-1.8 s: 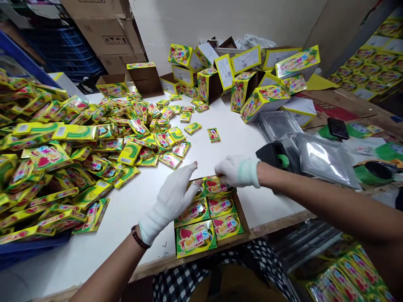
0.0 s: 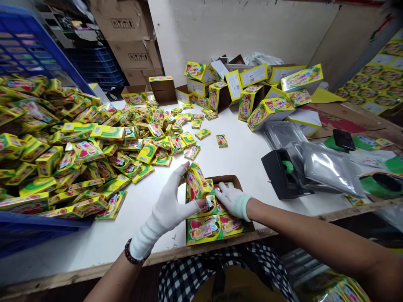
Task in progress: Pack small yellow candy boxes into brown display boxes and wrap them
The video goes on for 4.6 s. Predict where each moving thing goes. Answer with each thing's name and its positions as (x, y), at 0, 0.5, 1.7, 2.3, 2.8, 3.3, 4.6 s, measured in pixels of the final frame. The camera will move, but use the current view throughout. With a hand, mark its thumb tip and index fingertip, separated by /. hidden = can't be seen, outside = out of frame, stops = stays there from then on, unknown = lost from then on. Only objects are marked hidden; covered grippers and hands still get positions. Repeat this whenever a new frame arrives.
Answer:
small yellow candy box: (197, 184) (229, 170) (230, 222) (234, 224) stops
small yellow candy box: (142, 173) (142, 173) (161, 188) (230, 199) (227, 203) stops
small yellow candy box: hidden hidden hidden hidden (122, 182) (181, 180) (223, 186)
left hand: (201, 199)/(187, 165) (218, 183)/(213, 162) (164, 201)/(151, 184) (178, 186)/(173, 172) (131, 184)/(124, 184) (181, 178)/(178, 173) (206, 188)/(206, 180)
right hand: (224, 201)/(215, 191) (230, 170)/(229, 152) (235, 222)/(229, 216) (234, 191)/(231, 190) (231, 198)/(227, 194) (230, 209)/(225, 204) (228, 182)/(224, 181)

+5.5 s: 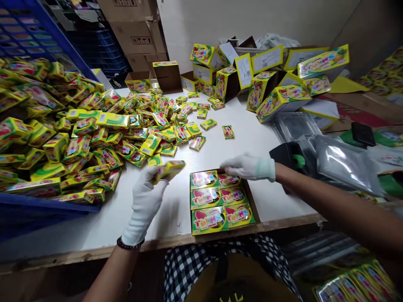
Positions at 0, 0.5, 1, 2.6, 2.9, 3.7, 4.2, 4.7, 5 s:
small yellow candy box: (169, 171) (238, 211) (235, 214) (236, 214) (236, 214) hidden hidden hidden hidden
small yellow candy box: (154, 161) (157, 163) (163, 164) (231, 194) (230, 194) (233, 194) hidden hidden hidden
small yellow candy box: hidden hidden hidden (154, 145) (177, 156) (230, 175) stops
small yellow candy box: (197, 143) (197, 143) (197, 143) (197, 143) (197, 143) (197, 143) (197, 143) (206, 139) (241, 187)
left hand: (169, 177)/(165, 168) (171, 167)/(155, 157) (153, 167)/(159, 165) (163, 148)/(155, 149) (179, 156)/(180, 156) (188, 152)/(187, 149) (205, 158)/(204, 149) (204, 148)/(203, 134) (222, 192)/(239, 172)
right hand: (225, 174)/(220, 175) (246, 207)/(241, 204) (236, 217)/(231, 213) (237, 202)/(232, 188) (245, 219)/(245, 218) (230, 171)/(226, 171) (229, 193)/(224, 181) (232, 176)/(228, 172) (237, 172)/(231, 168)

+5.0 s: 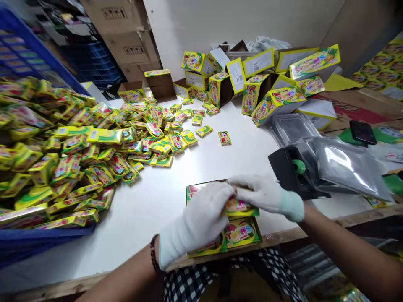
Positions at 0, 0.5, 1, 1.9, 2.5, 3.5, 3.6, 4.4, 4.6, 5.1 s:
small yellow candy box: (239, 206) (232, 231) (230, 232) (238, 231) stops
small yellow candy box: hidden (162, 145) (163, 145) (231, 207) (233, 208) (232, 209) (232, 209) (232, 209) (232, 209) hidden
small yellow candy box: hidden hidden hidden (162, 152) (167, 170) (165, 173) (164, 172) (226, 186) (225, 189) hidden
small yellow candy box: hidden hidden hidden hidden (172, 176) (175, 178) (180, 177) stops
left hand: (219, 211)/(235, 189) (170, 153)/(161, 141) (162, 146)/(170, 144) (170, 156)/(164, 153) (164, 177)/(173, 165) (167, 178)/(165, 165) (166, 178)/(165, 168) (208, 184)/(205, 175) (210, 191)/(209, 183) (224, 209)/(219, 187)
right hand: (234, 187)/(227, 182) (235, 222)/(232, 225) (233, 221)/(228, 219) (219, 201)/(220, 201) (247, 212)/(232, 208) (223, 206)/(222, 202) (226, 205)/(222, 200) (225, 178)/(218, 178) (218, 186)/(212, 180) (218, 184)/(214, 177)

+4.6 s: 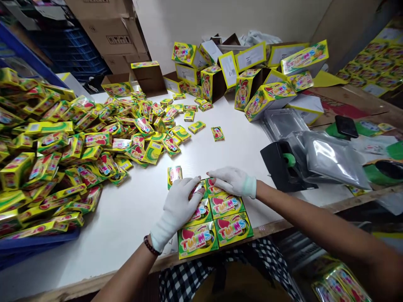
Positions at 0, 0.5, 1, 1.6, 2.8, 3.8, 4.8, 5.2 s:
clear plastic lid: (334, 159) (334, 159) (328, 152) (330, 151) (207, 200) (210, 210) stops
left hand: (203, 188)/(202, 180) (218, 205)/(212, 183) (215, 203)/(215, 185) (211, 202)/(213, 184) unknown
right hand: (211, 183)/(205, 177) (211, 181)/(207, 173) (318, 164)/(317, 164) (317, 157)/(314, 159) (247, 162)/(250, 161) (236, 187)/(237, 185) (254, 230)/(253, 221) (279, 223)/(269, 205)

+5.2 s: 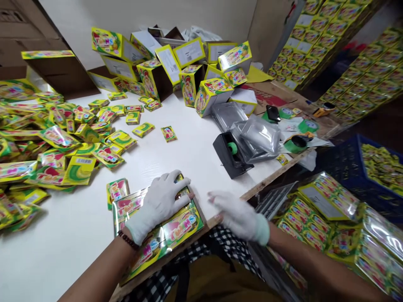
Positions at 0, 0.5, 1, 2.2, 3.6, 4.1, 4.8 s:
brown display box of candy: (159, 225) (159, 225) (159, 225) (159, 222) (178, 183) stops
clear plastic lid: (159, 222) (157, 225) (158, 224) (159, 220) (177, 181) stops
left hand: (192, 194)/(189, 185) (192, 193)/(189, 183) (190, 190)/(190, 183) (156, 220)/(150, 197) (166, 217)/(173, 217) (166, 219)/(170, 218) (163, 217)/(170, 218)
right hand: (221, 213)/(211, 198) (249, 163)/(249, 166) (249, 179)/(252, 183) (186, 254)/(172, 222) unknown

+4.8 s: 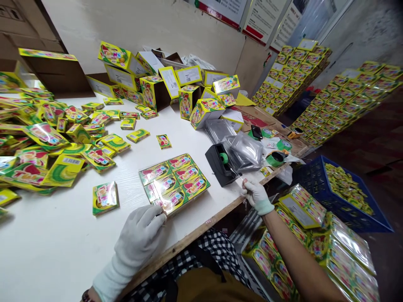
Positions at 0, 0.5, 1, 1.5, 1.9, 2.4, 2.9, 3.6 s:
brown display box of candy: (174, 184) (176, 184) (176, 182) (174, 181) (183, 186) (180, 185) (183, 177) (184, 179)
clear plastic lid: (174, 181) (176, 182) (176, 181) (174, 179) (183, 184) (180, 183) (183, 175) (184, 176)
left hand: (158, 218)/(165, 219) (159, 219)/(165, 221) (173, 218)/(174, 213) (160, 190)/(154, 189) (153, 204)/(155, 207) (160, 219)/(166, 216) (182, 211)/(186, 210) (180, 213)/(184, 214)
right hand: (243, 181)/(244, 185) (217, 205)/(218, 208) (179, 212)/(181, 218) (203, 179)/(205, 174) (166, 178)/(162, 166) (215, 197)/(207, 191) (237, 171)/(238, 173) (219, 199)/(218, 202)

